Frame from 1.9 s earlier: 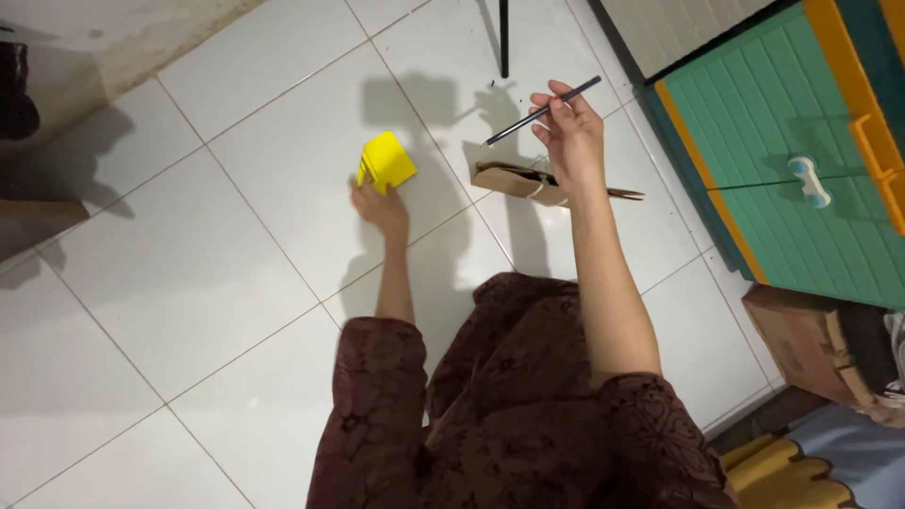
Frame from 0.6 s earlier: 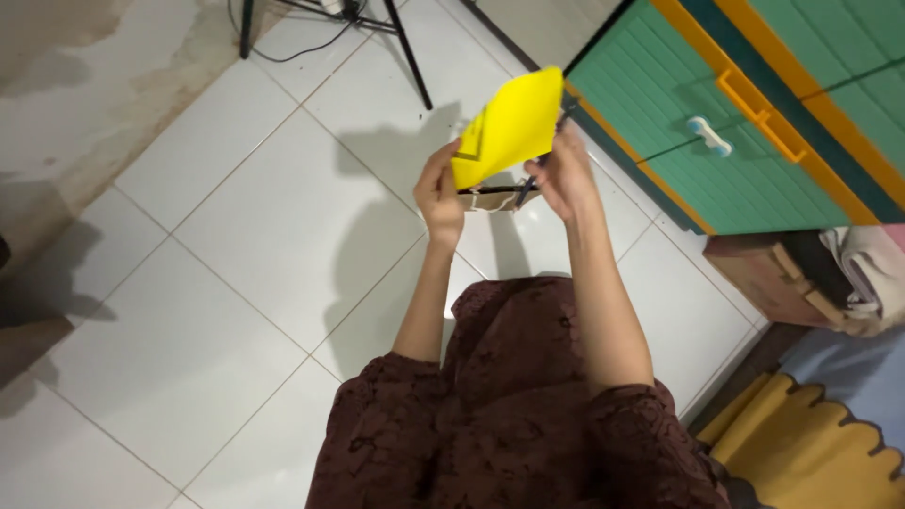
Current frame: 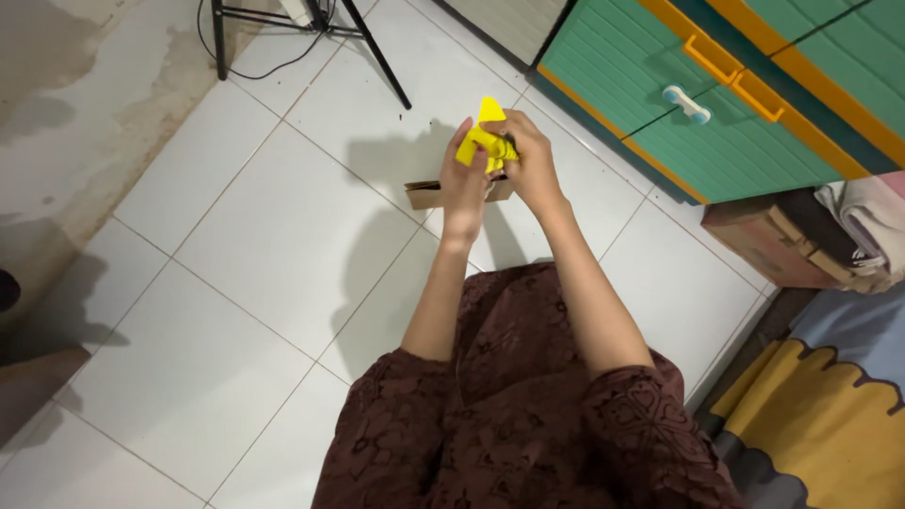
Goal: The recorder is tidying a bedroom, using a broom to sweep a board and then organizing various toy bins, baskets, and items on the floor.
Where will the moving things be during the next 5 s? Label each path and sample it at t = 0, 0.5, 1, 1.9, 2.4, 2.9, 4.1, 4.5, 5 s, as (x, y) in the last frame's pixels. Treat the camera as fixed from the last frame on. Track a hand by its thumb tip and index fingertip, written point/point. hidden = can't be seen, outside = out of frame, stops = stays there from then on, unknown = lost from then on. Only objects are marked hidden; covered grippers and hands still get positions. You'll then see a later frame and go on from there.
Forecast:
yellow paper: (486, 137) (515, 143) (508, 129) (533, 225) (592, 226) (746, 269) hidden outside outside
dark blue pencil: (531, 138) (540, 135) (541, 155) (565, 221) (620, 239) (767, 288) outside outside outside
brown paper bag: (452, 192) (452, 192) (452, 192) (514, 161) (584, 187) (773, 269) outside outside outside
left hand: (476, 146)/(471, 121) (495, 150)/(502, 126) (473, 140)/(477, 119) (449, 140)/(463, 119) (543, 184)/(568, 163) (699, 249)/(735, 232) outside outside outside
right hand: (502, 143)/(487, 123) (508, 175)/(511, 88) (507, 148)/(509, 140) (548, 223)/(540, 215) (598, 237)/(595, 229) (748, 279)/(765, 286) outside outside outside

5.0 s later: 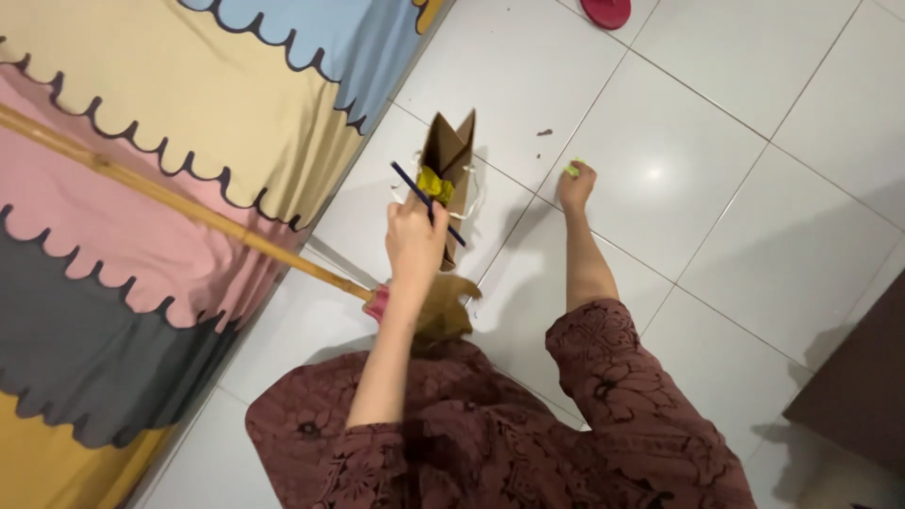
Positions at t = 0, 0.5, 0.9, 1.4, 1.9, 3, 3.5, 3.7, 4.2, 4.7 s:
yellow paper: (434, 185) (448, 187) (450, 182) hidden hidden outside (48, 480) hidden hidden hidden
dark blue pencil: (428, 204) (445, 203) (437, 185) (419, 199) (438, 177) (225, 199) (216, 260) (212, 322) outside outside
brown paper bag: (445, 181) (459, 180) (452, 175) (435, 176) (408, 189) outside (68, 458) (9, 488) outside hidden
small light green scrap: (573, 170) (547, 190) (506, 153) hidden hidden hidden hidden hidden hidden hidden
bamboo-handled broom: (212, 219) (212, 219) (212, 219) (212, 219) (212, 219) (236, 221) (137, 263) (96, 321) outside hidden
left hand: (436, 205)/(425, 203) (452, 202)/(448, 195) (443, 196)/(445, 189) (425, 207)/(423, 190) (420, 220)/(404, 198) outside (7, 498)/(9, 488) outside unknown
right hand: (563, 168)/(570, 157) (545, 196)/(556, 179) (514, 151)/(521, 147) (435, 177)/(440, 164) (435, 161)/(433, 163) (197, 200)/(191, 184) (165, 237)/(169, 255) (135, 307)/(146, 313) outside outside

